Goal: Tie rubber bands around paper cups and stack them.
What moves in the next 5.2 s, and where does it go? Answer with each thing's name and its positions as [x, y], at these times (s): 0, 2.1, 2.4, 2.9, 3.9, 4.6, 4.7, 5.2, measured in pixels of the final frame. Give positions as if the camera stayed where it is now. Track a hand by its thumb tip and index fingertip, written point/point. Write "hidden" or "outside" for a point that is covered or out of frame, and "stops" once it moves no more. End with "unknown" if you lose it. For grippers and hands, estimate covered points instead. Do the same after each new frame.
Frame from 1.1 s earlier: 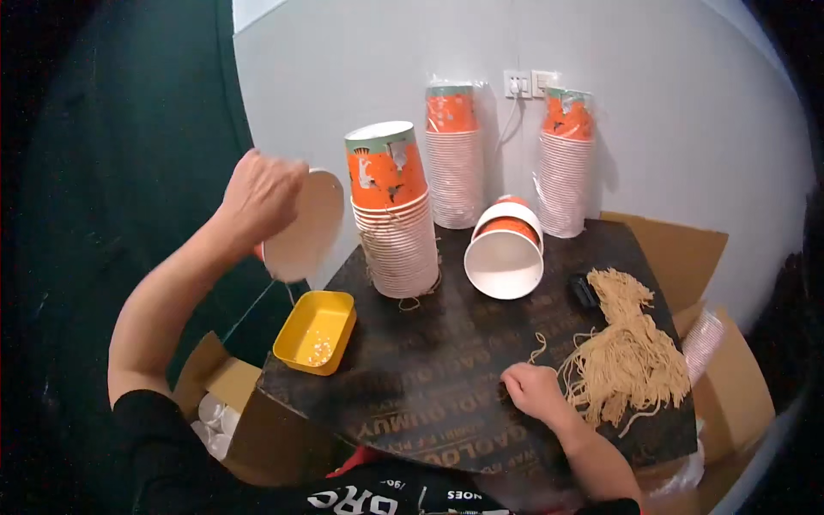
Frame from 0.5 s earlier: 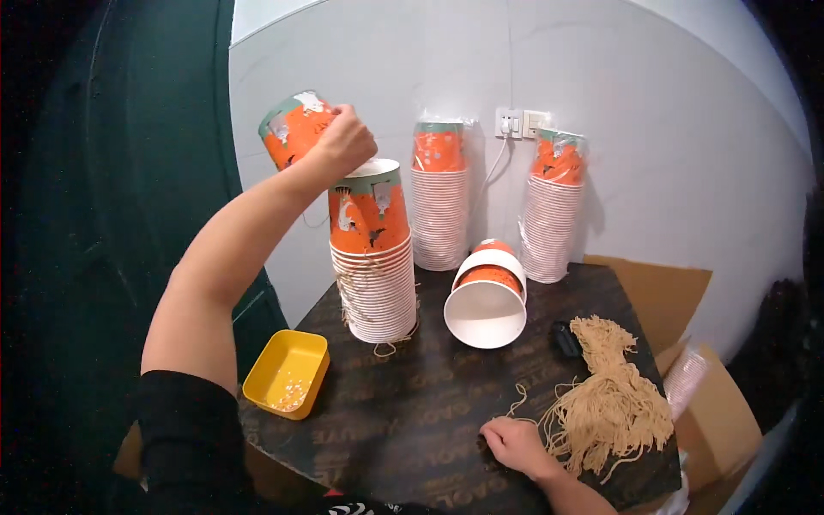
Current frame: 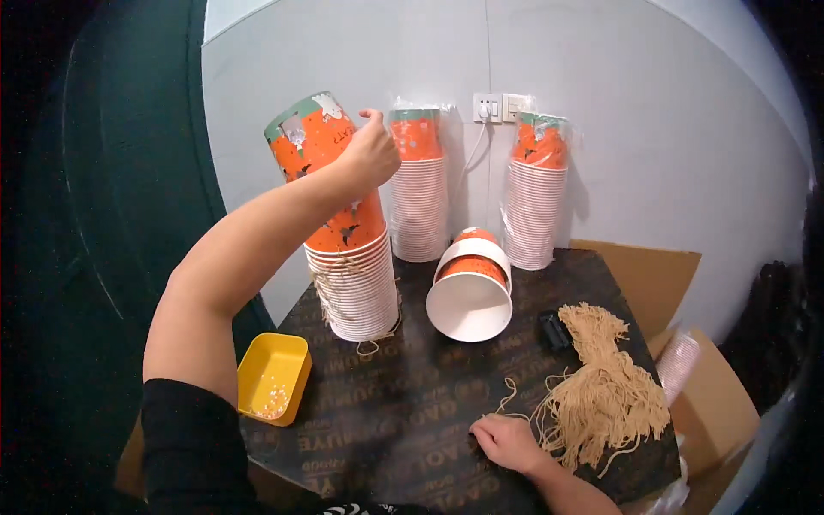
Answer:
orange printed paper cup with twine handle: [312, 139] [341, 198] stops
orange paper cup with white interior: [469, 300] [446, 343] [396, 374] [384, 374] [382, 374] [386, 374] stops
strand of tan twine: [507, 397] [507, 397] [507, 397] [509, 414] [467, 433] [457, 448] [452, 452] [456, 466]
left hand: [376, 164]/[368, 160] [375, 393]/[366, 358] [380, 414]/[374, 377] [379, 417]/[373, 386] [386, 454]/[392, 440] [399, 452]/[397, 450] [405, 451]/[400, 451] [404, 422]/[404, 412]
right hand: [475, 432]/[475, 430] [504, 351]/[503, 366] [466, 367]/[466, 393] [521, 402]/[520, 401] [422, 455]/[429, 434] [422, 460]/[431, 438] [410, 465]/[413, 450] [439, 447]/[438, 452]

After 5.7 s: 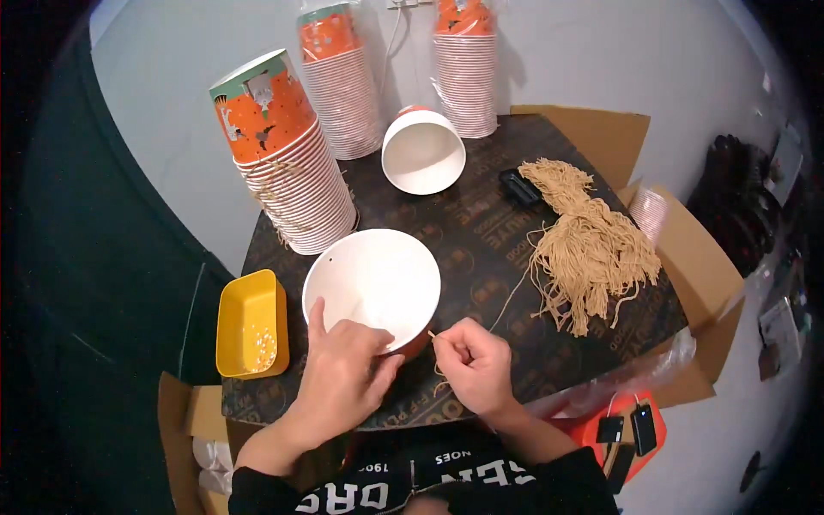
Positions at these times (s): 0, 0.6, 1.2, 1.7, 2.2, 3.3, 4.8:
left hand: [383, 358]/[384, 346] [387, 330]/[395, 322] [414, 334]/[418, 331] [395, 313]/[390, 322] [394, 296]/[398, 300] [410, 341]/[410, 339] [410, 346]/[413, 345]
right hand: [436, 342]/[444, 352] [430, 339]/[438, 348] [426, 338]/[431, 342] [431, 342]/[432, 341] [426, 339]/[426, 338] [426, 336]/[426, 325] [425, 341]/[419, 314]

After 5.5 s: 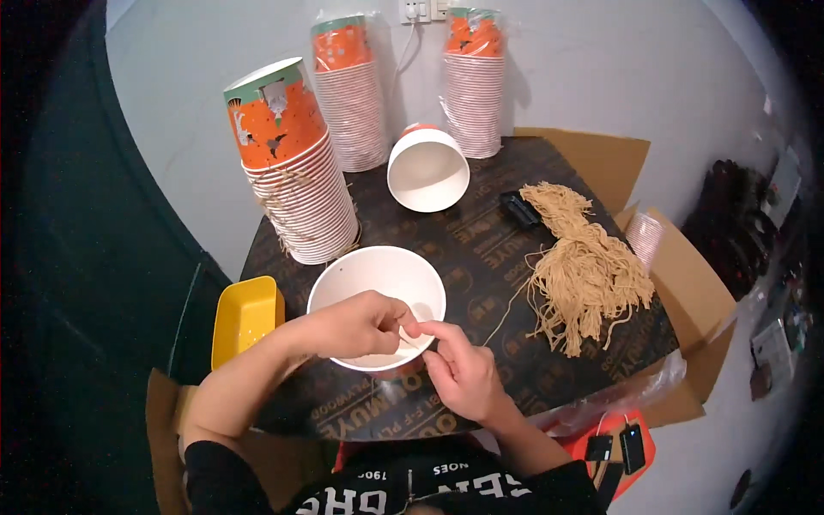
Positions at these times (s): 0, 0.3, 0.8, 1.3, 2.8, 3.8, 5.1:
strand of tan twine: [460, 362] [460, 361] [464, 357] [463, 361] [470, 346] [470, 351] [466, 359]
left hand: [393, 344]/[411, 339] [405, 348]/[414, 351] [389, 333]/[386, 341] [430, 324]/[404, 337] [431, 338]/[430, 339] [423, 347]/[418, 340] [428, 348]/[417, 334]
right hand: [425, 356]/[421, 325] [430, 352]/[427, 320] [445, 350]/[454, 316] [443, 361]/[433, 347] [446, 341]/[446, 321] [448, 334]/[440, 325] [439, 346]/[434, 341]

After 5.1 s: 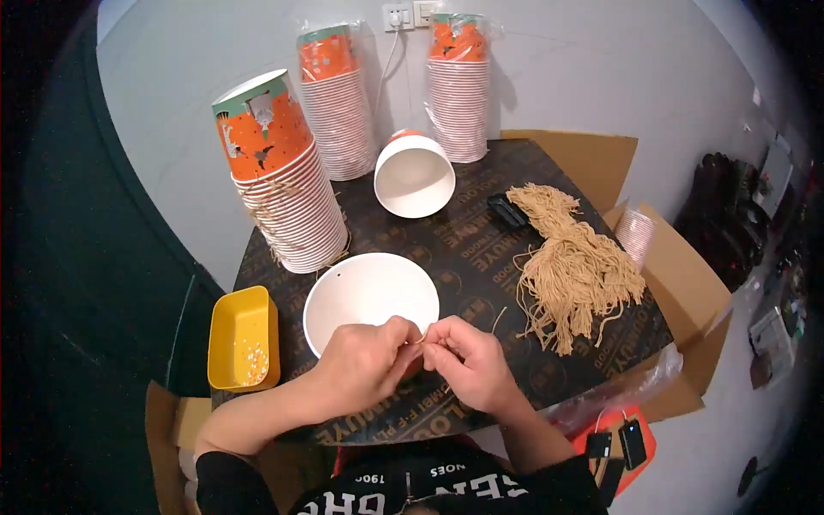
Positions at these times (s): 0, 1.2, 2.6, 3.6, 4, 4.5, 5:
orange paper cup with white interior: [372, 317] [377, 318] [377, 320] [377, 319] [396, 373] [372, 316] [354, 302]
strand of tan twine: [456, 360] [456, 364] [453, 372] [456, 370] [486, 354] [492, 310] [406, 330]
left hand: [417, 351]/[406, 338] [411, 360]/[407, 353] [411, 354]/[409, 353] [362, 332]/[381, 324] [312, 369]/[342, 367] [307, 356]/[318, 357] [385, 351]/[386, 333]
right hand: [428, 349]/[424, 344] [430, 340]/[432, 338] [438, 343]/[432, 344] [419, 362]/[420, 341] [460, 341]/[455, 351] [498, 320]/[499, 318] [447, 354]/[444, 355]

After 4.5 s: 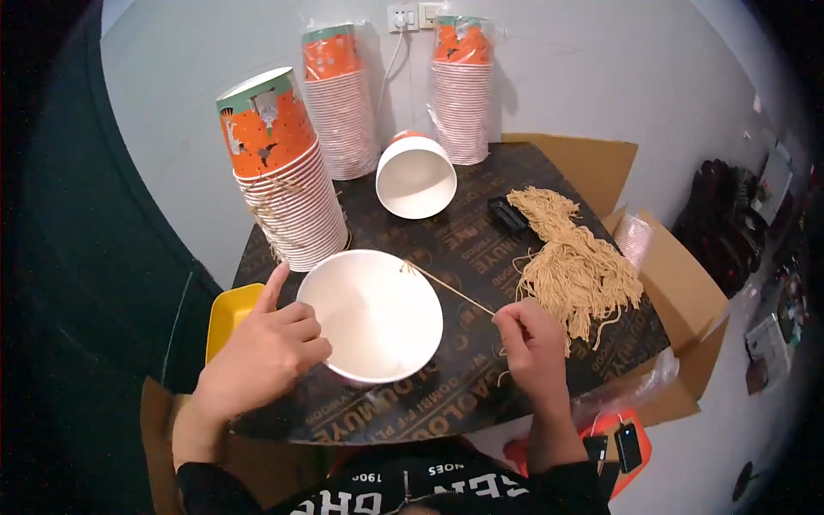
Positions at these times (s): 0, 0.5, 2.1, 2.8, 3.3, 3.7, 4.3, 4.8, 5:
orange paper cup with white interior: [369, 317] [351, 303] [341, 319] [364, 337] [346, 318] stops
strand of tan twine: [489, 312] [403, 331] [380, 376] [423, 349] [410, 292] [412, 305] [411, 301] stops
left hand: [304, 357]/[314, 357] [382, 352]/[383, 334] [366, 385]/[382, 378] [368, 394]/[370, 382] [354, 374]/[361, 362] [362, 377]/[364, 356] [374, 376]/[374, 373] [336, 352]/[333, 349] [335, 351]/[331, 350]
right hand: [495, 322]/[496, 320] [444, 356]/[441, 357] [462, 338]/[437, 320] [493, 303]/[492, 289] [471, 344]/[470, 348] [417, 375]/[415, 378] [395, 387]/[399, 379] [397, 375]/[402, 376] [397, 374]/[402, 375]

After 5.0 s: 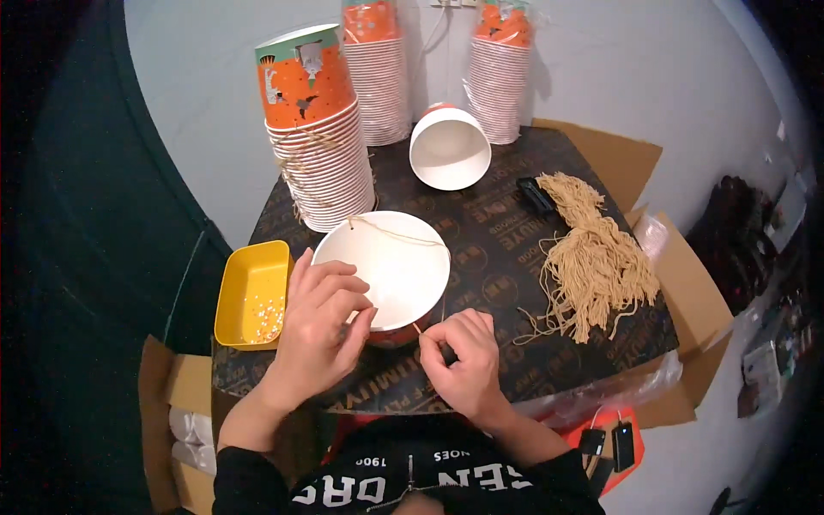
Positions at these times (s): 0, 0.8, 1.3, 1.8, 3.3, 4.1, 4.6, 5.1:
strand of tan twine: [448, 260] [447, 255] [447, 253] [446, 254] [411, 275] stops
left hand: [366, 310]/[363, 308] [389, 318]/[416, 296] [396, 307]/[392, 309] [416, 308]/[412, 317] [410, 316]/[407, 312] [411, 317]/[412, 309] [410, 325]/[411, 317] [408, 319]/[405, 308]
right hand: [425, 341]/[431, 342] [418, 329]/[426, 330] [422, 334]/[427, 331] [431, 326]/[433, 321] [427, 307]/[430, 301] [419, 328]/[421, 321] [431, 314]/[433, 307] [428, 315]/[429, 304]

